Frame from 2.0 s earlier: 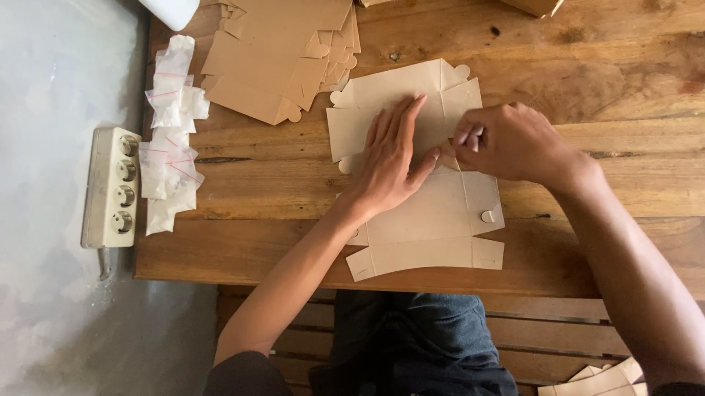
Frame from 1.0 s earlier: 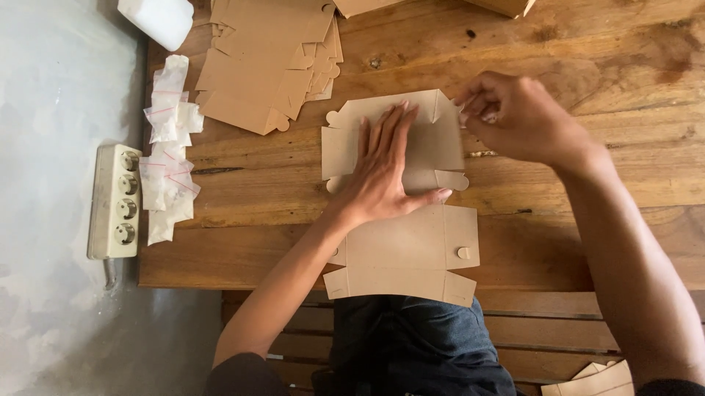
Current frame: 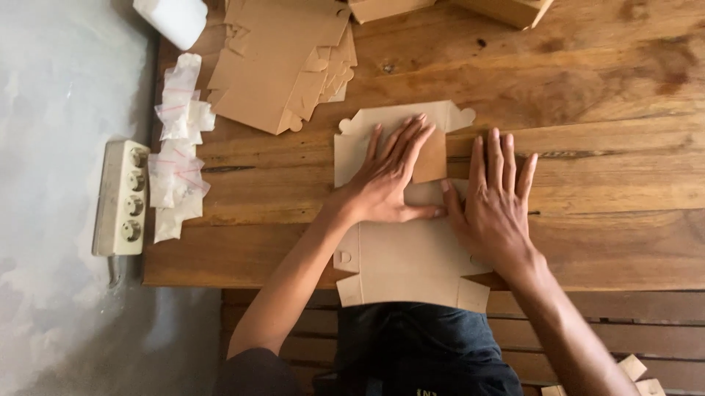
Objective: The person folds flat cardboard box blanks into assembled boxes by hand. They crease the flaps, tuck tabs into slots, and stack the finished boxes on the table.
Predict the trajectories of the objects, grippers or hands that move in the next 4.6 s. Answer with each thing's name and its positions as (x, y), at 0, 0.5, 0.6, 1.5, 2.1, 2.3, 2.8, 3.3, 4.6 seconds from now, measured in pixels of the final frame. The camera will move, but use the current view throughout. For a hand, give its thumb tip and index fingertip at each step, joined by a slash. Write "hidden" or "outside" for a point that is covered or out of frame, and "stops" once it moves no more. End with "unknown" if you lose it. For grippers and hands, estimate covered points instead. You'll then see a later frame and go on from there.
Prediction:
left hand: (439, 220)/(432, 128) (436, 178)/(431, 138) (436, 177)/(430, 141) (427, 169)/(426, 145) stops
right hand: (443, 183)/(479, 140) (439, 186)/(481, 145) (439, 185)/(481, 143) (436, 165)/(491, 127) (439, 130)/(484, 90) (438, 143)/(485, 103) (439, 186)/(486, 146) (436, 128)/(486, 87) (437, 139)/(482, 97)

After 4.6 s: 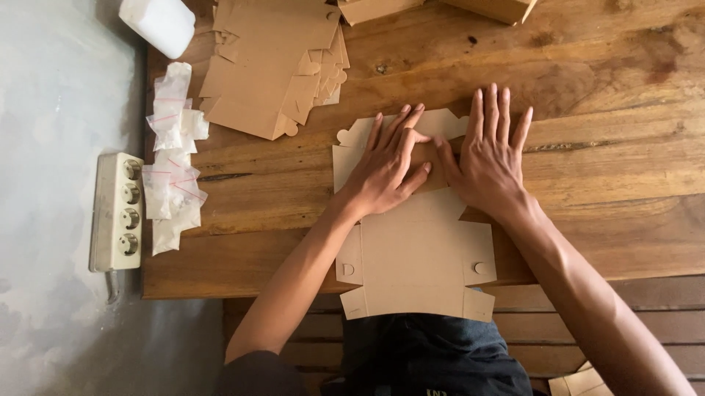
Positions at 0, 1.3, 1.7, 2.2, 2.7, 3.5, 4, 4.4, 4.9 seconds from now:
left hand: (429, 169)/(427, 142) (427, 168)/(425, 143) (426, 168)/(424, 145) (427, 168)/(425, 144) (427, 168)/(425, 144) (428, 167)/(426, 145) (413, 159)/(405, 120) (355, 138)/(339, 136) (363, 154)/(362, 149)
right hand: (435, 138)/(478, 94) (435, 154)/(479, 109) (441, 187)/(485, 140) (433, 132)/(488, 83) (432, 171)/(487, 118) (433, 140)/(491, 88) (432, 184)/(482, 113) (428, 182)/(401, 120) (410, 175)/(386, 120)

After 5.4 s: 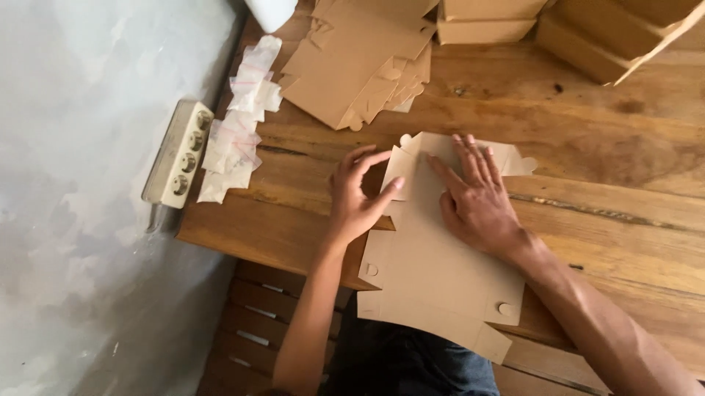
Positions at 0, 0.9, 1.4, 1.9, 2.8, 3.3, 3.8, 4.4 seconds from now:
left hand: (405, 182)/(393, 155) (413, 194)/(415, 157) (413, 195)/(418, 157) (413, 194)/(418, 157) (414, 196)/(408, 153) (424, 158)/(397, 124) (410, 203)/(379, 166) (421, 157)/(389, 124)
right hand: (449, 196)/(430, 157) (426, 197)/(426, 171) unknown

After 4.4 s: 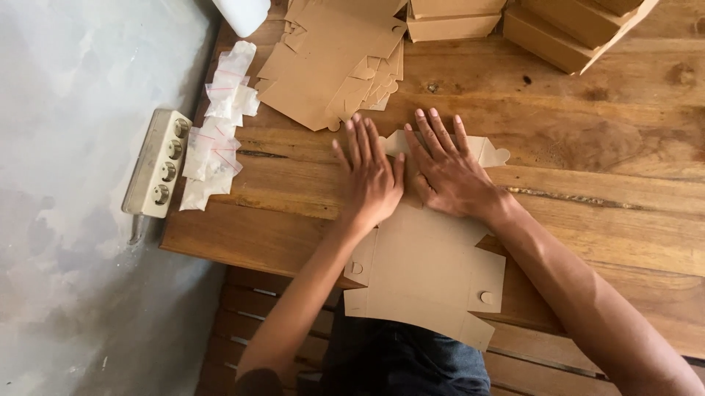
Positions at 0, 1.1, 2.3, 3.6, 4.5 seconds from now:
left hand: (399, 152)/(366, 121) (401, 165)/(372, 132) (401, 158)/(370, 124) (399, 145)/(363, 116) (398, 166)/(359, 139)

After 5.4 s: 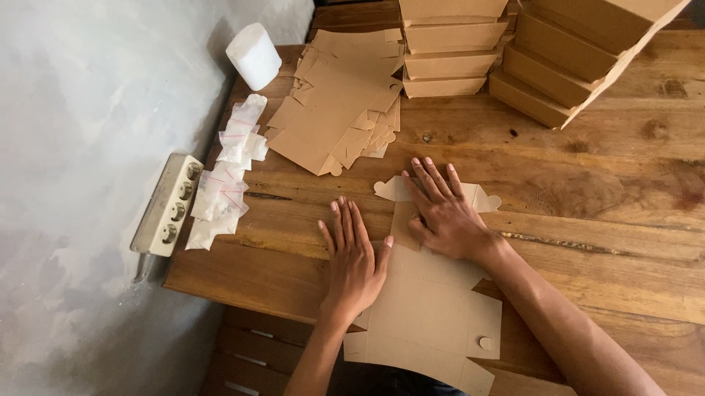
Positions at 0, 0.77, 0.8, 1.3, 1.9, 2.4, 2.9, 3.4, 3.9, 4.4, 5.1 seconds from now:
flat brown cardboard box blank: (426, 275) (427, 274) (428, 274) (427, 273) (428, 272) (391, 206) (409, 230) (413, 238) (430, 241) (431, 234) (431, 227)
left hand: (391, 237)/(353, 205) (398, 215)/(361, 185) (397, 218)/(360, 187) (395, 233)/(353, 201) (423, 257)/(378, 201) (350, 171)/(356, 173) (440, 293)/(451, 277) (437, 306)/(449, 286) (391, 289)/(401, 281) (401, 276)/(403, 260) (428, 302)/(408, 253)
right hand: (416, 225)/(403, 178) (415, 225)/(402, 178) (416, 225)/(403, 178) (421, 222)/(404, 177) (435, 222)/(425, 175) (500, 207)/(498, 147) (544, 162)/(516, 145) (452, 203)/(449, 176) (499, 294)/(511, 258) (485, 317)/(492, 286) (482, 270)/(500, 239)

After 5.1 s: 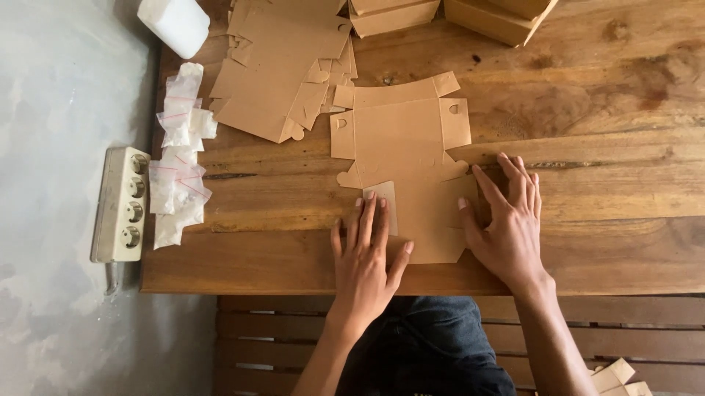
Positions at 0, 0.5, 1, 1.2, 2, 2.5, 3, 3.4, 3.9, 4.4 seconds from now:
left hand: (413, 246)/(385, 203) (412, 240)/(386, 199) (433, 251)/(420, 203) stops
right hand: (461, 204)/(475, 170) (463, 202)/(456, 173) (441, 263)/(437, 225) (441, 238)/(452, 228) (438, 212)/(464, 165) (430, 186)/(465, 139) (432, 209)/(467, 162) (433, 219)/(469, 173) (426, 167)/(465, 124) (432, 231)/(468, 184)

